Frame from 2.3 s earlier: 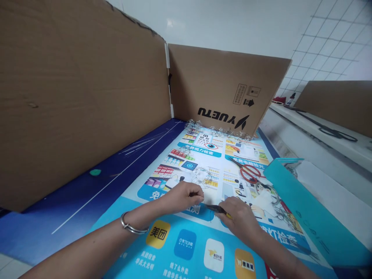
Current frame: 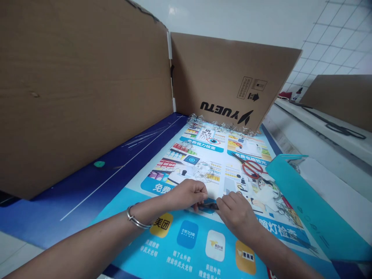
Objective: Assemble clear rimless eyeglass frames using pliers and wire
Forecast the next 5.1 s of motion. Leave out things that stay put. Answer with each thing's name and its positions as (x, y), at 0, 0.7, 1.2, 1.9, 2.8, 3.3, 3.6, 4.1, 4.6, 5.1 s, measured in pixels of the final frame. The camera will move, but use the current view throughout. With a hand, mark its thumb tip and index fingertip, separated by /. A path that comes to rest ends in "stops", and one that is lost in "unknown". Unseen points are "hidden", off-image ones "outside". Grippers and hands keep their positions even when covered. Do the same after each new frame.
black and yellow needle-nose pliers: (214, 206) (215, 206) (217, 204) (229, 194) (230, 193) (231, 195) (230, 195) (226, 195) (221, 198) (221, 200)
thin silver wire piece: (203, 202) (207, 200) (179, 159) hidden hidden hidden hidden hidden hidden hidden
thin silver wire piece: hidden hidden hidden (196, 175) (219, 200) (218, 198) (217, 195) (209, 189) (209, 195) (208, 197)
left hand: (209, 197)/(206, 201) (207, 196)/(206, 200) (181, 158)/(182, 162) (195, 174)/(196, 176) (212, 203)/(213, 205) (210, 200)/(214, 200) (209, 194)/(215, 196) (210, 181)/(208, 189) (209, 184)/(208, 191) (210, 187)/(207, 192)
right hand: (218, 208)/(218, 205) (216, 209)/(219, 210) (218, 208)/(218, 203) (227, 197)/(226, 197) (226, 195)/(227, 198) (227, 197)/(226, 199) (226, 198)/(226, 198) (226, 197)/(226, 193) (225, 200)/(223, 193) (226, 201)/(222, 195)

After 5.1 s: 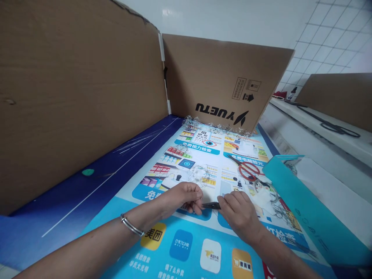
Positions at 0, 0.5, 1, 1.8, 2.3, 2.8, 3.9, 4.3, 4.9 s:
black and yellow needle-nose pliers: (216, 205) (216, 207) (215, 210) (217, 208) (213, 210) (211, 212) (213, 216) (213, 215) (220, 206)
thin silver wire piece: (202, 203) (202, 203) (203, 204) (202, 202) (201, 206) (200, 209) (203, 209) (196, 184) hidden
left hand: (204, 193)/(201, 199) (205, 195)/(201, 201) (204, 198)/(203, 205) (200, 196)/(200, 201) (203, 201)/(200, 206) (206, 202)/(202, 207) (203, 204)/(200, 207) (189, 182)/(190, 186) (160, 167)/(160, 166)
right hand: (222, 206)/(217, 200) (222, 208)/(217, 202) (215, 214)/(220, 213) (215, 212)/(219, 211) (218, 211)/(215, 204) (219, 211)/(214, 205) (213, 220)/(217, 221) (212, 218)/(212, 215) (217, 212)/(217, 209)

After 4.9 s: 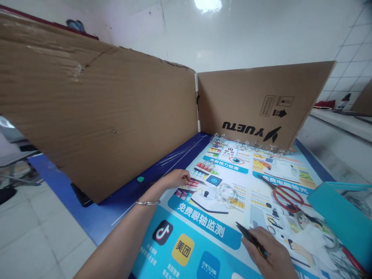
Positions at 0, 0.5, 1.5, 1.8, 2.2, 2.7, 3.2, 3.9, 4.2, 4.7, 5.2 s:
black and yellow needle-nose pliers: (251, 237) (269, 223) (264, 226) (261, 232) (253, 237) (250, 240) (251, 236) (257, 233) (256, 232) (255, 234) (254, 229)
thin silver wire piece: hidden (203, 177) (252, 230) (247, 236) (243, 233) (243, 234) (244, 229) (248, 231) (249, 233) (248, 233) (237, 218)
left hand: (190, 182)/(190, 181) (201, 178)/(201, 178) (247, 244)/(248, 242) (242, 242)/(244, 242) (240, 240)/(244, 236) (236, 240)/(243, 233) (246, 236)/(245, 229) (248, 229)/(249, 232) (250, 229)/(248, 233) (250, 228)/(250, 235) (238, 208)/(237, 213)
right hand: (247, 243)/(248, 240) (264, 225)/(262, 234) (261, 229)/(258, 234) (253, 234)/(252, 236) (250, 239)/(250, 243) (249, 243)/(247, 245) (250, 240)/(249, 242) (251, 236)/(257, 247) (250, 237)/(259, 248) (248, 236)/(253, 245) (259, 233)/(257, 229)

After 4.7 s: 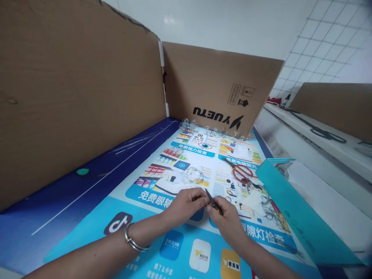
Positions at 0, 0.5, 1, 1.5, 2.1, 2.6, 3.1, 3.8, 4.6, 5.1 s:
thin silver wire piece: (208, 203) (200, 193) (200, 197) (199, 199) (199, 199) (199, 200) (199, 200) (199, 199) (199, 198) (202, 196)
left hand: (210, 199)/(210, 204) (201, 185)/(200, 189) (202, 189)/(200, 194) (203, 190)/(199, 197) (203, 190)/(200, 197) (203, 190)/(200, 197) (202, 191)/(199, 197) (203, 191)/(200, 197) (204, 191)/(200, 196) (203, 191)/(203, 195)
right hand: (208, 206)/(212, 212) (218, 202)/(217, 199) (220, 201)/(216, 196) (219, 202)/(215, 197) (218, 203)/(215, 197) (218, 203)/(215, 198) (218, 202)/(215, 198) (218, 204)/(215, 198) (214, 207)/(214, 206) (213, 206)/(212, 205)

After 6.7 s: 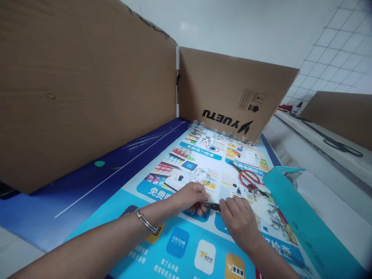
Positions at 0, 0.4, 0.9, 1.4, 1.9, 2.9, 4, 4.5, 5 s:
black and yellow needle-nose pliers: (216, 207) (216, 206) (215, 208) (215, 207) (217, 208) (215, 219) (213, 203) stops
thin silver wire piece: (204, 203) (204, 203) (204, 204) (204, 203) (207, 202) (206, 212) (200, 194) stops
left hand: (211, 195)/(207, 200) (210, 196)/(206, 200) (211, 197)/(206, 201) (210, 196)/(206, 200) (210, 194)/(208, 199) (207, 203)/(205, 210) (200, 188)/(199, 196) (199, 186)/(199, 191) (201, 187)/(199, 195)
right hand: (224, 208)/(220, 202) (224, 207)/(220, 203) (224, 209)/(220, 204) (223, 209)/(219, 204) (221, 210)/(220, 206) (217, 223)/(219, 223) (210, 205)/(217, 213) stops

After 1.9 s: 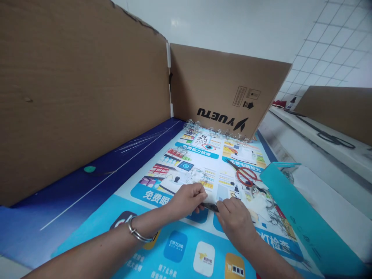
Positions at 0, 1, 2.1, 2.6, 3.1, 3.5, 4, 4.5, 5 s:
black and yellow needle-nose pliers: (214, 208) (213, 220) (210, 203) (212, 202) (210, 203) (214, 201) (218, 194) stops
thin silver wire piece: (204, 202) (203, 213) (197, 195) (196, 193) (198, 195) (197, 186) (191, 172) hidden hidden
left hand: (207, 195)/(204, 200) (204, 204)/(202, 211) (196, 189)/(196, 198) (195, 187)/(195, 193) (197, 188)/(195, 196) (195, 184)/(194, 192) (187, 172)/(191, 169) (186, 181)/(193, 177) (186, 184)/(195, 179)
right hand: (218, 210)/(217, 206) (215, 224)/(217, 223) (207, 205)/(214, 214) (206, 205)/(213, 210) (206, 205)/(213, 212) (209, 202)/(211, 203) (214, 193)/(214, 198) stops

